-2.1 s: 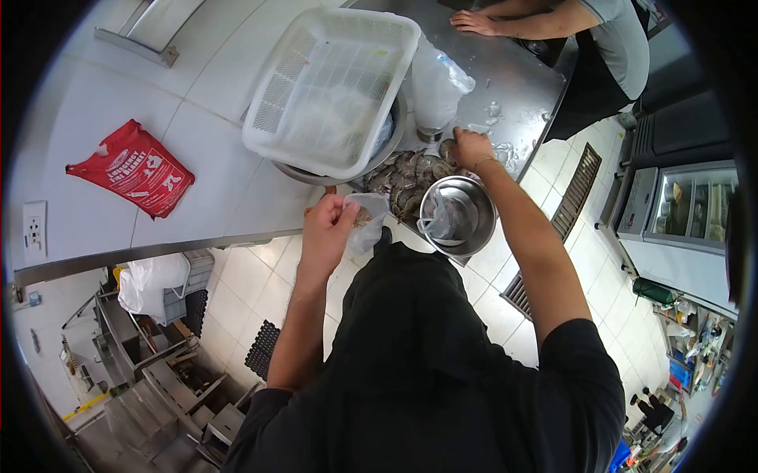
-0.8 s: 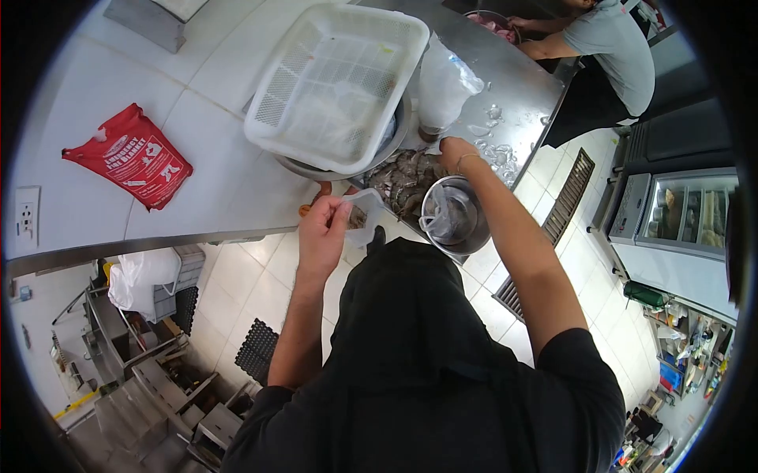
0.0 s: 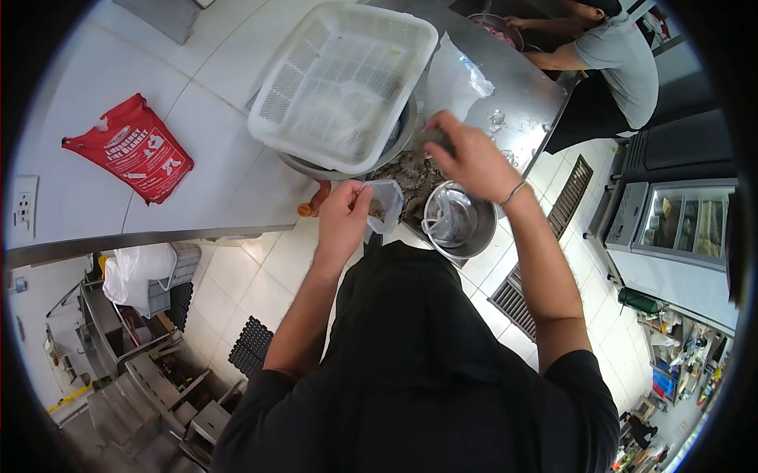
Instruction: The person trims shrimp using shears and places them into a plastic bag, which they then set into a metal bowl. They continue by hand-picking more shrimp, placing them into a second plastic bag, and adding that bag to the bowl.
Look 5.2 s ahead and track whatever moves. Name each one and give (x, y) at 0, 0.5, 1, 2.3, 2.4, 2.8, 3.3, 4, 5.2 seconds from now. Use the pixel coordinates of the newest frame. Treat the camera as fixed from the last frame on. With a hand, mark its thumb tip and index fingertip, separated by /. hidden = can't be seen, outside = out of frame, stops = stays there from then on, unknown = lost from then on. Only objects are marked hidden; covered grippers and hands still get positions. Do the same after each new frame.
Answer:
clear plastic bag: (383, 207) (382, 210) (384, 220) (481, 211) (467, 211) (455, 221) stops
clear plastic bag: hidden hidden hidden hidden hidden hidden (440, 94) (455, 91) (455, 87)
left hand: (369, 191)/(369, 193) (365, 198)/(366, 201) (369, 207)/(368, 211) (487, 188)/(482, 189) (465, 197)/(459, 194) (449, 245)/(455, 227) (448, 152)/(416, 118) (456, 130)/(415, 100) (429, 122)/(428, 123)
right hand: (430, 151)/(434, 133) (439, 148)/(437, 146) (477, 184)/(475, 180) (497, 215)/(489, 190) (479, 219)/(476, 195) (479, 158)/(486, 142) (457, 65)/(457, 61) (471, 56)/(479, 60) (472, 37)/(481, 39)

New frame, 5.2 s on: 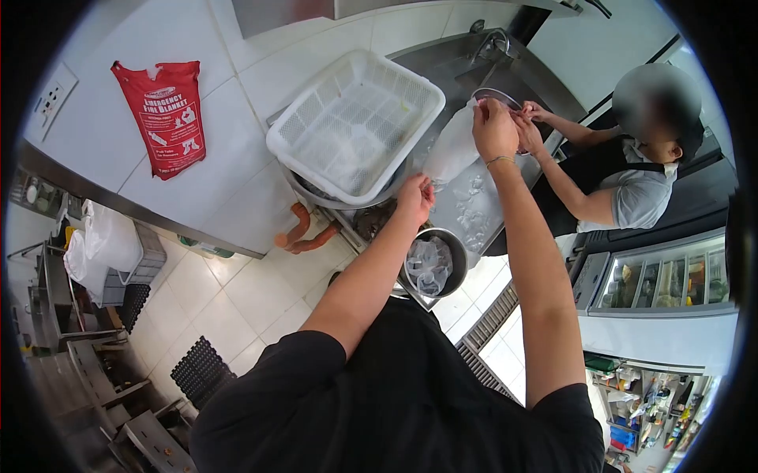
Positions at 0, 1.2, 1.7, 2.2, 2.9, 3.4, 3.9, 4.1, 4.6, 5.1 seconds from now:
clear plastic bag: (452, 147) (453, 145) (456, 137) (459, 135) (465, 137) (469, 138) (471, 132) (466, 134) stops
left hand: (422, 174)/(422, 175) (422, 172)/(422, 170) (426, 174)/(424, 173) (441, 174)/(438, 169) (428, 157)/(437, 151) (419, 145)/(427, 139) (428, 161)/(429, 151) (427, 166)/(425, 158) (427, 160)/(428, 162) (433, 162)/(431, 173)
right hand: (476, 108)/(483, 110) (478, 105)/(486, 106) (486, 91)/(494, 94) (489, 88)/(497, 93) (516, 101)/(525, 108) (517, 108)/(527, 116) (517, 94)/(525, 104) (532, 81)/(540, 90) (490, 111)/(506, 113) (494, 109)/(508, 108)

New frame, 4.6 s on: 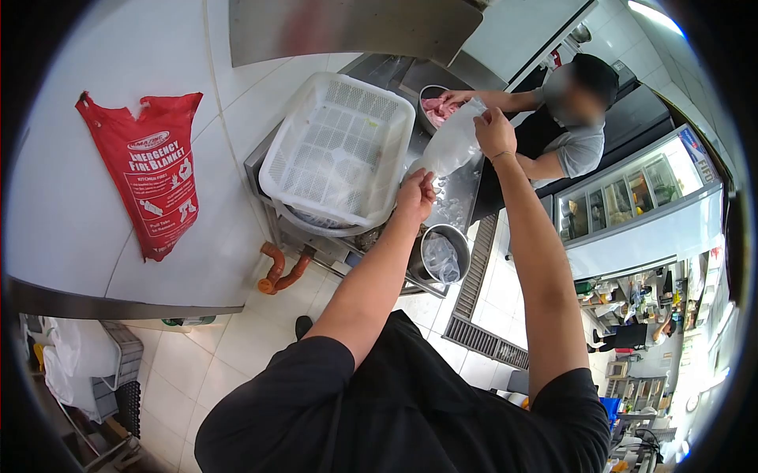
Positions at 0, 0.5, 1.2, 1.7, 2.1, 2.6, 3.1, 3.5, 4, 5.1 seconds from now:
clear plastic bag: (452, 141) (453, 142) (453, 142) (450, 140) (473, 121) (447, 242) (361, 293) (312, 301) (313, 306) (333, 289)
left hand: (422, 169)/(422, 170) (423, 168)/(424, 179) (430, 171)/(428, 170) (423, 165)/(420, 171) (411, 171)/(415, 178) (372, 296)/(368, 267) (326, 326)/(341, 304) (303, 296)/(297, 295) (301, 292)/(300, 286) (324, 273)/(319, 267)
right hand: (476, 119)/(486, 117) (478, 116)/(486, 113) (478, 119)/(486, 120) (473, 119)/(484, 120) (511, 96)/(512, 106) (492, 219)/(494, 229) (386, 265)/(380, 266) (441, 269)/(429, 278) (425, 258)/(429, 257) (390, 275)/(383, 280)

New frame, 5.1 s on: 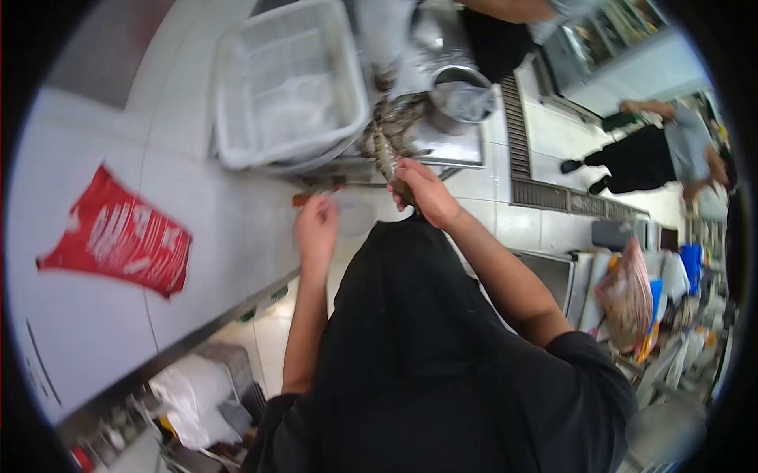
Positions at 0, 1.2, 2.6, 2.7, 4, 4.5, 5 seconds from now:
clear plastic bag: (351, 215) (288, 237) (266, 217) (265, 222) (297, 193) (306, 192) (315, 190)
raw gray shrimp: hidden hidden (306, 99) (254, 161) hidden hidden hidden
raw gray shrimp: hidden hidden hidden hidden (387, 129) (397, 126) (312, 184)
left hand: (332, 204)/(326, 201) (266, 238)/(273, 240) (242, 214)/(241, 211) (241, 210)/(242, 207) (266, 197)/(272, 197) (284, 190)/(288, 189) (301, 178)/(305, 175)
right hand: (395, 173)/(391, 182) (351, 152)/(352, 149) (307, 124)/(302, 111) (251, 184)/(243, 171) (396, 138)/(390, 128) (414, 103)/(416, 94) (322, 187)/(314, 174)

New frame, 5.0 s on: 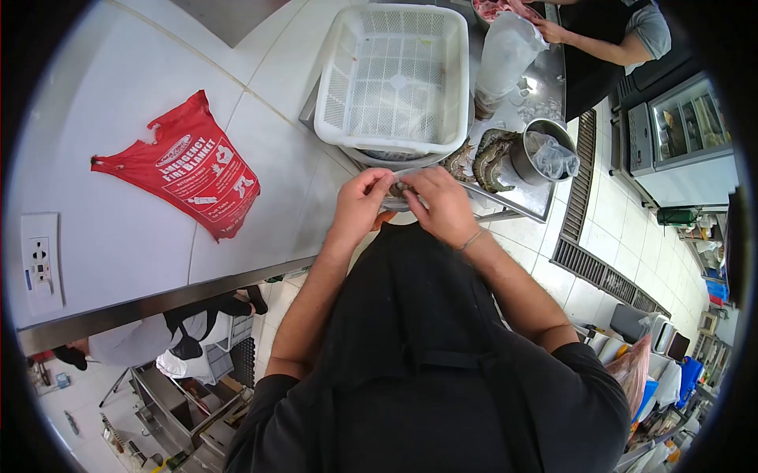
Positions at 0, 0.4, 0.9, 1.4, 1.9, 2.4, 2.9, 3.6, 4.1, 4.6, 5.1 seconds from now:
clear plastic bag: (398, 194) (387, 200) (403, 208) (419, 204) (457, 193) (446, 177) (441, 173) (553, 143) (567, 160) (546, 147) (537, 140)
raw gray shrimp: (486, 160) (486, 160) (490, 151) (494, 162) (541, 169) (492, 160) hidden hidden hidden hidden hidden
left hand: (389, 179)/(392, 177) (368, 190)/(371, 187) (386, 196)/(388, 195) (408, 189)/(409, 190) (457, 173)/(457, 177) (452, 151)/(455, 152) (442, 142)/(445, 143) (421, 191)/(426, 187) (426, 204)/(430, 201) (419, 206)/(422, 203) (416, 207)/(418, 203)
right hand: (409, 196)/(406, 181) (452, 169)/(452, 164) (469, 168)/(485, 167) (502, 163)/(506, 167) (538, 157)/(536, 151) (461, 170)/(467, 156) (439, 177)/(442, 157) (571, 156)/(566, 146) (596, 146)/(593, 145) (557, 132)/(558, 125) (537, 133)/(543, 121)

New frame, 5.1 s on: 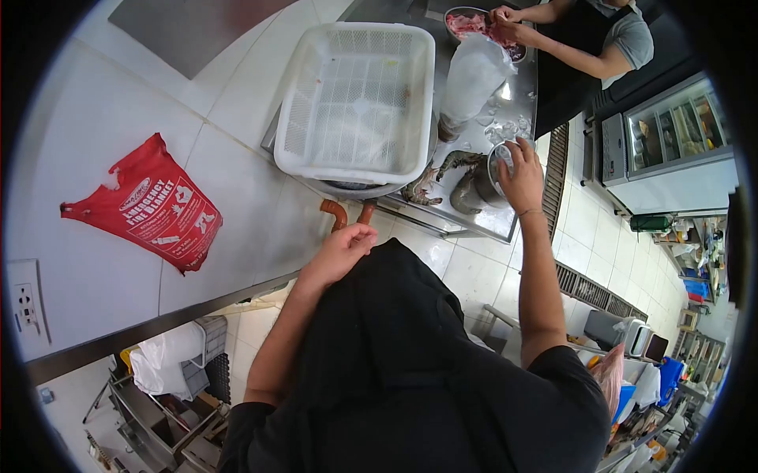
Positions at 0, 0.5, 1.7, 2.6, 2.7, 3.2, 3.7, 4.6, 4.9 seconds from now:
clear plastic bag: (502, 163) (516, 173) stops
clear plastic bag: (475, 76) (475, 76) (399, 232) (391, 243) (381, 248) (401, 227) (399, 221) (358, 240) (361, 233)
raw gray shrimp: (459, 195) (459, 195) (459, 195) (446, 206) (450, 197) (416, 222) hidden hidden hidden
raw gray shrimp: (457, 158) (457, 158) (457, 158) (457, 158) (457, 158) (457, 158) (457, 158) (439, 168) (420, 214)
left hand: (374, 240)/(376, 235) (398, 251)/(399, 247) (371, 266)/(378, 249) (364, 258)/(365, 245) (359, 245)/(359, 236) (393, 213)/(388, 209) (392, 220)/(390, 222) (343, 233)/(344, 235) (345, 227)/(348, 226)
right hand: (501, 160)/(508, 147) (465, 165)/(474, 154) (428, 193)/(406, 201) (457, 205)/(460, 195) (454, 198)/(460, 189) (423, 222)/(414, 219) (405, 220)/(417, 215) (448, 169)/(459, 164) (421, 218)/(415, 215)

